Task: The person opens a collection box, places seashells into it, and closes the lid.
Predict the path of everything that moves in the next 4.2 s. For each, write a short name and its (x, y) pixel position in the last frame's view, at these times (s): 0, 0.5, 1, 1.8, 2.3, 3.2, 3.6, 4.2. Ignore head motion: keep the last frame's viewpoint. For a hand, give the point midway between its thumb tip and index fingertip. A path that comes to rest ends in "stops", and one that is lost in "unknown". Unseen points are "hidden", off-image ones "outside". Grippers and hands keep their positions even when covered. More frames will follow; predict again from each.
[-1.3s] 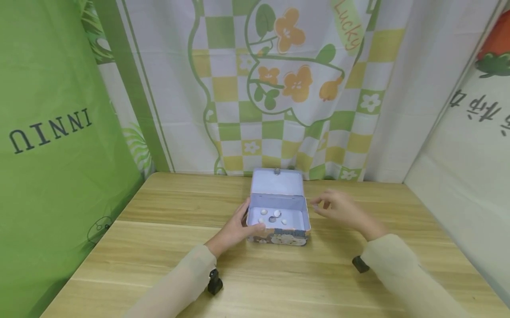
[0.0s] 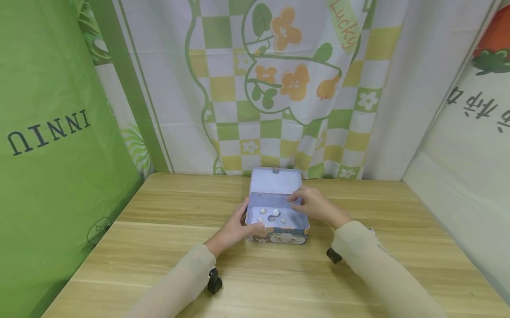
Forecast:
small gray-white seashell: (288, 203) (298, 222) stops
right hand: (293, 204) (293, 205) (299, 205) (337, 209) (364, 215) (371, 229) stops

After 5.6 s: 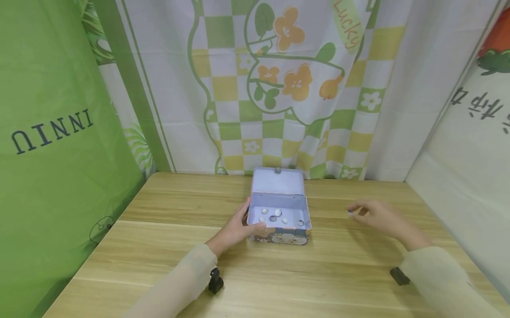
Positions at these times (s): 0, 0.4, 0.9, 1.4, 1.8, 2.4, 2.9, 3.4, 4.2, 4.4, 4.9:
small white seashell: (351, 214) (331, 209) (309, 204) (297, 203) (299, 212) stops
left hand: (260, 207) (261, 207) (260, 208) (260, 207) (261, 208) (262, 207) (254, 189) (253, 183) (257, 180) stops
right hand: (350, 212) (331, 209) (310, 205) (299, 204) (297, 204) (302, 198) (309, 191) (310, 189) stops

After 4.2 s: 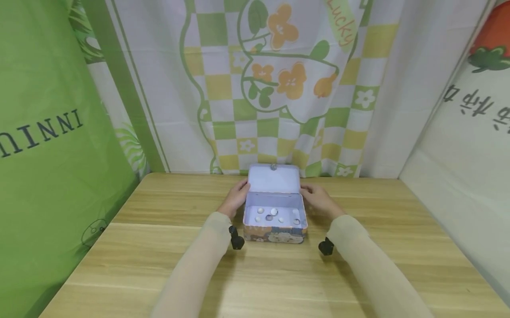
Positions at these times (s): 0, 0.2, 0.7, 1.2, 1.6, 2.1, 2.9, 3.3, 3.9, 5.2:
left hand: (253, 179) (252, 178) (251, 177) (250, 177) (250, 172) (250, 168) (250, 172) (250, 178) (251, 188) (251, 211)
right hand: (302, 187) (303, 186) (304, 184) (305, 185) (306, 186) (305, 186) (302, 194) (286, 194) (278, 204) (279, 234)

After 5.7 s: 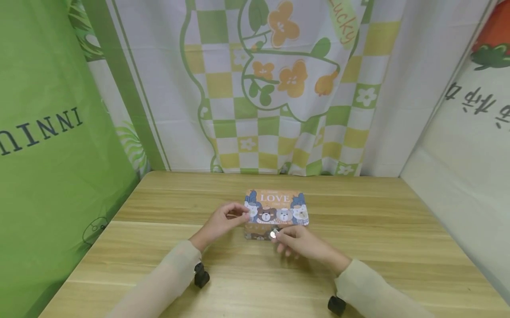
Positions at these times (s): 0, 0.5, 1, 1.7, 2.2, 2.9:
right hand: (278, 238) (276, 241) (275, 240) (276, 240) (276, 242) (286, 228)

